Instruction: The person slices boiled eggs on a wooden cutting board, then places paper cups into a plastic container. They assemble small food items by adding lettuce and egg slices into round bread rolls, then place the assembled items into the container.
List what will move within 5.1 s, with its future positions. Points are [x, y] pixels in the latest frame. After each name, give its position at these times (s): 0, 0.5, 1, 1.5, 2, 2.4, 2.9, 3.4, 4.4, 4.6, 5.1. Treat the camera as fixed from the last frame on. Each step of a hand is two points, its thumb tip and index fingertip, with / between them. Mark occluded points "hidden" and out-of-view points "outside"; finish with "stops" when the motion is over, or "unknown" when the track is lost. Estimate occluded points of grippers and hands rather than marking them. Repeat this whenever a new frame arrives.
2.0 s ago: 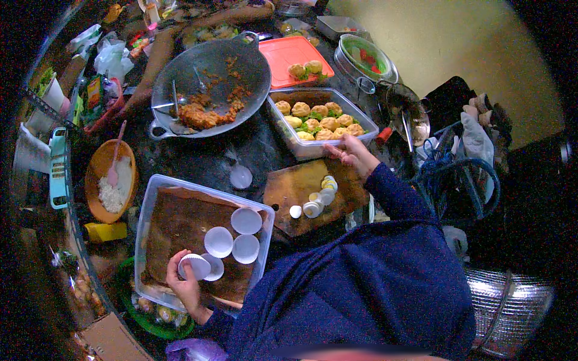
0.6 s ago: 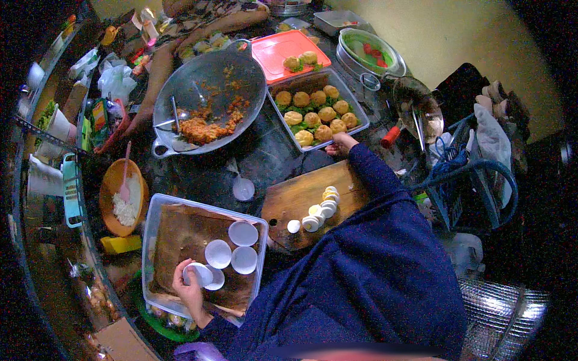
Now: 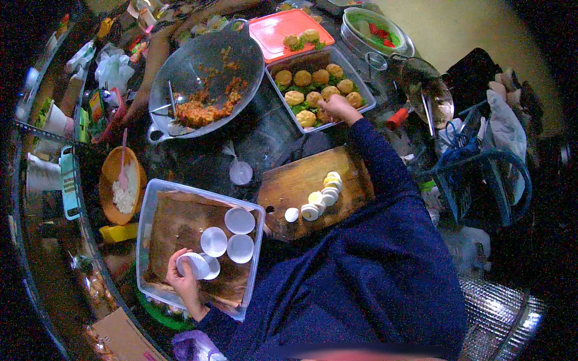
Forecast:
white paper cup: [191, 265] [208, 262] [213, 254] [226, 229] [220, 229] [215, 229] [208, 229] hidden hidden hidden hidden
bread roll with lettuce: [303, 79] [303, 78] [301, 78] [222, 161] [195, 271] [195, 280] [199, 267] [219, 248] [227, 245] stops
boiled egg slice: hidden hidden hidden hidden hidden hidden hidden [313, 208] [313, 213] [312, 215] [293, 219]
left hand: [185, 256]/[185, 251] [197, 254]/[198, 245] [203, 246]/[203, 237] [220, 234]/[216, 217] [209, 233]/[210, 215] [209, 234]/[213, 216] [211, 239]/[215, 220] [228, 235]/[215, 221] [248, 247]/[222, 222] [248, 249]/[223, 223] [254, 250]/[226, 221]
right hand: [318, 104]/[327, 109] [298, 81]/[308, 71] [300, 81]/[311, 72] [260, 139]/[246, 127] [236, 242]/[213, 219] [238, 244]/[214, 227] [237, 213]/[209, 199] [323, 214]/[316, 200] [317, 217]/[314, 207] [314, 220]/[310, 211] [292, 224]/[289, 210]

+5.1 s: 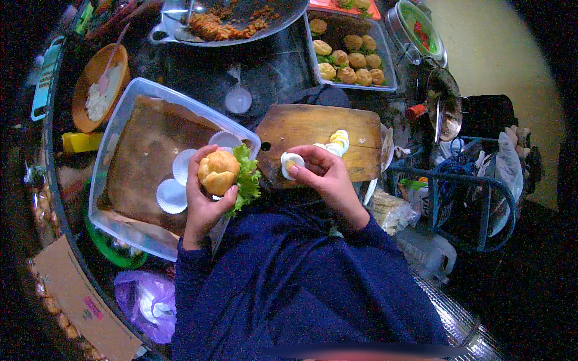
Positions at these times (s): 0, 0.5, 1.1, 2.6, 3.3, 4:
bread roll with lettuce: [220, 172] [220, 170] [217, 169] [183, 167] [171, 176] [144, 165]
boiled egg slice: [292, 165] [249, 158] [245, 154] [203, 172] hidden hidden
left hand: [235, 188]/[213, 146] [235, 191]/[210, 145] [238, 186]/[208, 146] [192, 182]/[176, 149] [154, 177]/[155, 157] [132, 166]/[133, 149]
right hand: [290, 169]/[289, 153] [243, 163]/[244, 143] [240, 156]/[242, 140] [207, 167]/[202, 158] [336, 115]/[335, 100] [340, 180]/[349, 174]

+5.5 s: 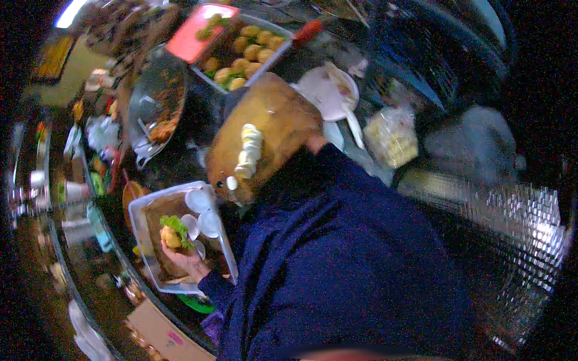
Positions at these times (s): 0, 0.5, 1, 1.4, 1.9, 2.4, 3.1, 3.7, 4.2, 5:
bread roll with lettuce: [172, 236] [182, 234] [185, 234] [189, 235] [190, 238] [191, 248] [184, 245] [185, 240] [184, 244] [189, 252]
small white tissue roll: hidden hidden hidden hidden [282, 43] [196, 48] outside hidden outside [189, 47]
long white tissue strip: hidden hidden hidden hidden hidden [242, 60] [323, 65] [428, 100] [297, 60] [239, 56]
left hand: [162, 240]/[162, 230] [169, 241]/[169, 229] [172, 241]/[172, 228] [175, 242]/[175, 229] [174, 244]/[175, 232] [174, 251]/[177, 240] [167, 251]/[170, 237] [169, 249]/[172, 236] [170, 253]/[171, 239] [171, 256]/[176, 244]
right hand: [291, 124]/[299, 108] [300, 122]/[305, 111] [327, 122]/[326, 121] [349, 127]/[341, 130] [315, 20]/[310, 28] [197, 43]/[209, 48] unknown

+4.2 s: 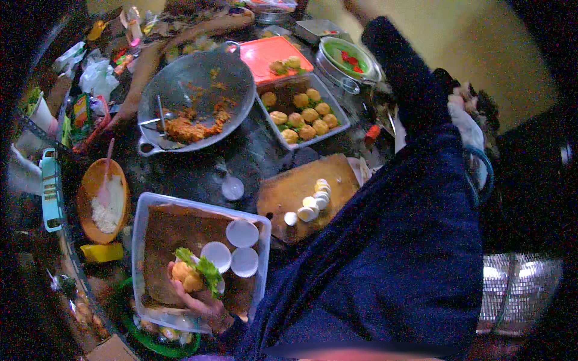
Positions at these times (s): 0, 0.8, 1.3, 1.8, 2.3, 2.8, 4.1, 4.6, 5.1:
bread roll with lettuce: [189, 274] [187, 278] [185, 267] [178, 237] [181, 226] hidden [178, 220] stops
small white tissue roll: [410, 60] [256, 66] [254, 67] [254, 67] [254, 67] [254, 67] [254, 67] [254, 67] hidden
long white tissue strip: [372, 153] [287, 106] [293, 119] [288, 107] [289, 104] [283, 102] [283, 140] [291, 147] [285, 136]
left hand: [174, 282]/[171, 262] [173, 285]/[170, 270] [177, 273]/[168, 257] [172, 234]/[168, 221] [182, 227]/[175, 212] [264, 121]/[263, 120] [260, 104]/[262, 108] [272, 114]/[273, 119] [257, 103]/[264, 98]
right hand: outside/[319, 4] [252, 55]/[260, 63] [310, 123]/[315, 125] [303, 127]/[308, 126] [300, 127]/[302, 122] [293, 128]/[297, 124] [266, 104]/[263, 99] [264, 67]/[265, 65] [280, 122]/[269, 118]

